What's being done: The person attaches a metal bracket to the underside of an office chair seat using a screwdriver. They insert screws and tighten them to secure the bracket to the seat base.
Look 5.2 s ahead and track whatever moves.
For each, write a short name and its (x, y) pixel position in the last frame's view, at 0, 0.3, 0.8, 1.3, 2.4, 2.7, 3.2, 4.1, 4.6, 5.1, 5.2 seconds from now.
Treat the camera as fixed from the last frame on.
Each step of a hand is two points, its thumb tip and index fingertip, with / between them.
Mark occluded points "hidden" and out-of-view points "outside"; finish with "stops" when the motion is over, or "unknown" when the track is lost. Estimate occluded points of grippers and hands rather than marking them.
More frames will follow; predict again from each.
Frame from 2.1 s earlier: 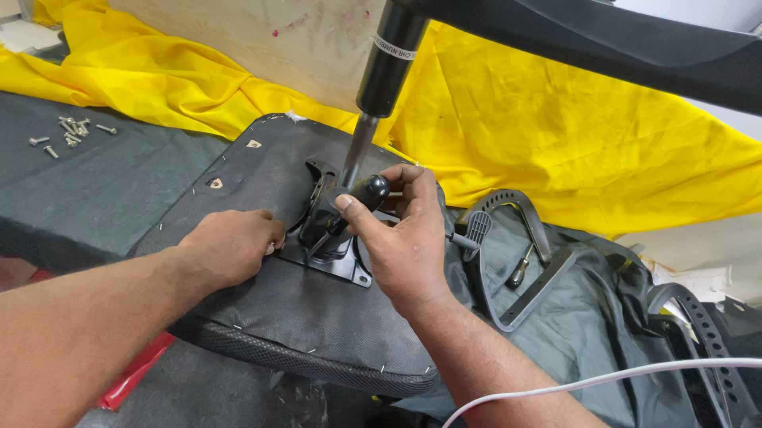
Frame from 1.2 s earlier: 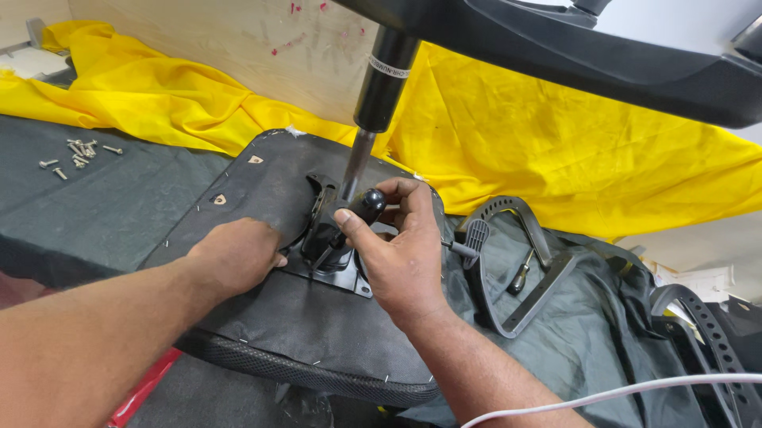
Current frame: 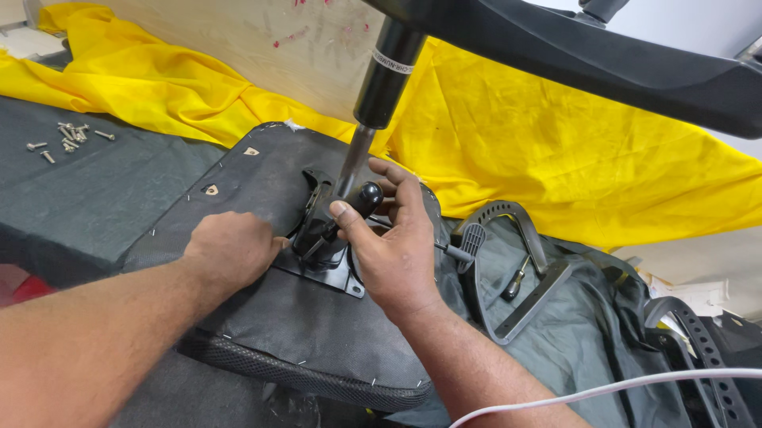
black-handled screwdriver: (342, 221) (352, 224) (343, 227) (346, 222) (349, 224) (349, 223) (312, 276) (306, 296) stops
left hand: (283, 249)/(257, 256) (258, 261)/(268, 255) (266, 252)/(272, 245) (274, 260)/(271, 249) (293, 253)/(276, 246) (263, 252)/(272, 251) (271, 253)/(261, 250) (258, 245)/(262, 246) (264, 247)/(265, 247) (258, 242)/(265, 241) (259, 240)/(264, 240)
right hand: (336, 207)/(369, 165) (345, 211)/(373, 173) (340, 212)/(367, 178) (347, 208)/(373, 187) (360, 208)/(386, 191) (361, 215)/(391, 205) (316, 301)/(355, 283) (306, 321)/(334, 320) stops

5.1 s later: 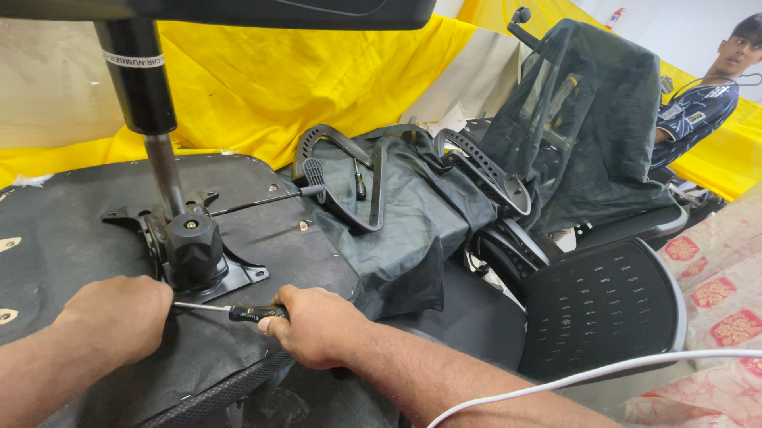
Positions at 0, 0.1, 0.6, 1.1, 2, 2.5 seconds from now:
black-handled screwdriver: (240, 313) (242, 314) (244, 326) (244, 334) (245, 336) (251, 331)
left hand: (138, 326)/(143, 320) (138, 324)/(141, 320) (135, 328)/(137, 320) (133, 334)/(148, 318) (150, 321)/(154, 316) (156, 325)/(160, 313)
right hand: (261, 328)/(279, 311) (262, 328)/(282, 313) (266, 358)/(283, 325) (266, 360)/(283, 331) (269, 361)/(288, 340) (277, 349)/(292, 334)

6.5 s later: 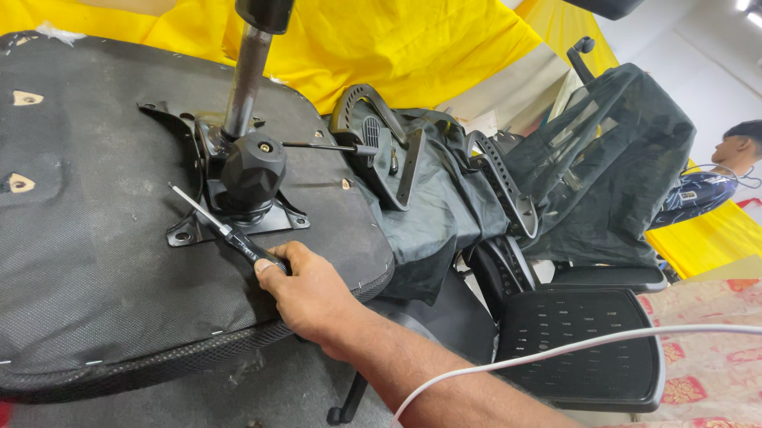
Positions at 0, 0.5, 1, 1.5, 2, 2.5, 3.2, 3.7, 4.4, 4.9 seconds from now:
black-handled screwdriver: (232, 237) (235, 242) (220, 233) (216, 234) (219, 231) (242, 218) (274, 217) (237, 166) (197, 161) (168, 155)
small silver screw: hidden hidden hidden hidden hidden (151, 220) (181, 231) (178, 235) (177, 238) (172, 239)
right hand: (258, 266)/(265, 267) (257, 269)/(262, 268) (243, 259)/(246, 263) (241, 261)/(245, 264) (244, 259)/(248, 263) (274, 230)/(293, 206) (300, 219)/(319, 195) (256, 144)/(267, 129) (194, 142)/(195, 107) (141, 101)/(140, 39)

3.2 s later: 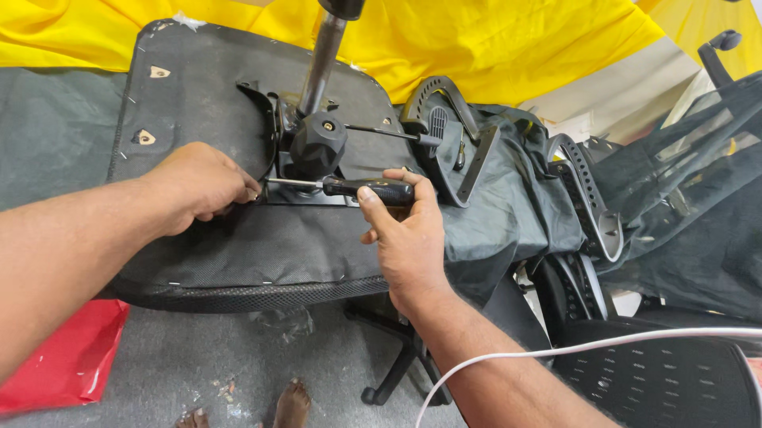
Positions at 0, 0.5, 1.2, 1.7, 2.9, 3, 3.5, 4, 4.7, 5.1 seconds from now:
black-handled screwdriver: (338, 187) (313, 134) (279, 124) (256, 115) (273, 122) (272, 126) (272, 121) (278, 120) (257, 117) (273, 117)
left hand: (250, 195)/(260, 195) (252, 195)/(251, 188) stops
right hand: (361, 193)/(383, 173) (332, 114)/(345, 101) (279, 106)/(285, 74) (241, 63)/(248, 8) (266, 74)/(262, 31) (265, 87)/(272, 45) (257, 81)/(267, 38) (255, 85)/(278, 44) (267, 86)/(246, 29) (260, 79)/(268, 34)

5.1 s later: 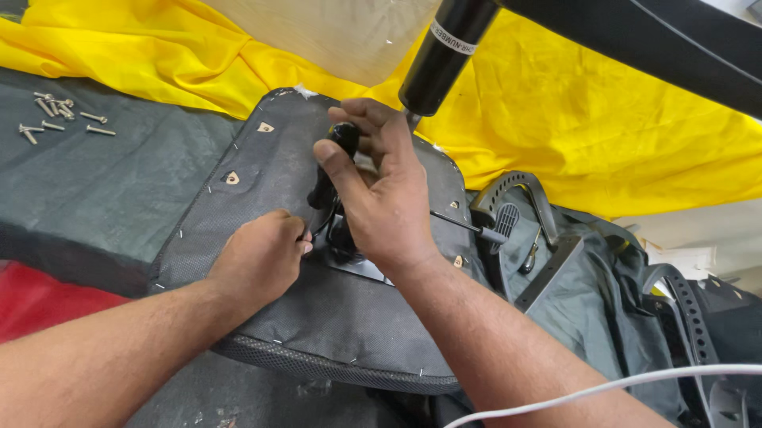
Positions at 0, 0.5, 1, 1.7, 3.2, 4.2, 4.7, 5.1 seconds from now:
left hand: (307, 240)/(297, 245) (308, 241)/(300, 240) (304, 243)/(305, 244) (306, 241)/(302, 240) (301, 245)/(306, 238) (294, 252)/(301, 241) stops
right hand: (320, 154)/(340, 117) (336, 155)/(345, 113) (341, 154)/(355, 96) (315, 171)/(333, 125) (328, 168)/(344, 112) (321, 161)/(340, 110) (327, 164)/(341, 110) (340, 175)/(353, 106)

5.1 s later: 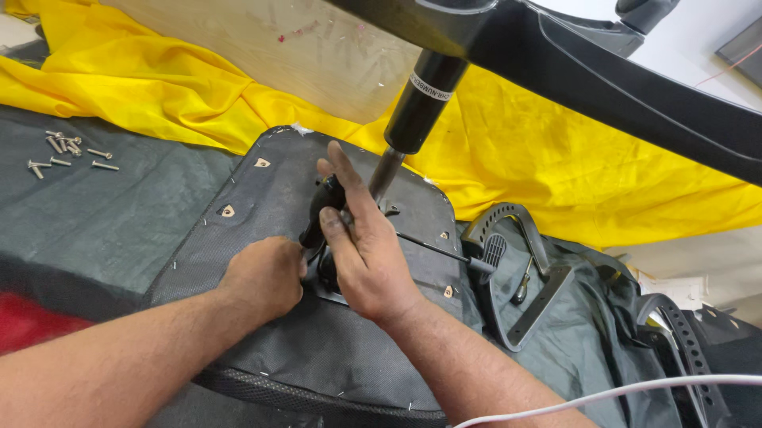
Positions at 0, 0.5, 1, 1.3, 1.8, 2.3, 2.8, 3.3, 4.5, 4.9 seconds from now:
black-handled screwdriver: (314, 228) (326, 233) (330, 240) (331, 230) (331, 236) (344, 246) (328, 239) (324, 238) (327, 230) (326, 230)
right hand: (320, 207)/(332, 144) (328, 214)/(341, 166) (327, 219)/(361, 190) (341, 220)/(351, 166) (324, 227)/(346, 180) (331, 234)/(349, 174) (324, 231)/(337, 185) (323, 232)/(345, 175) (327, 205)/(336, 150) (329, 199)/(350, 144)

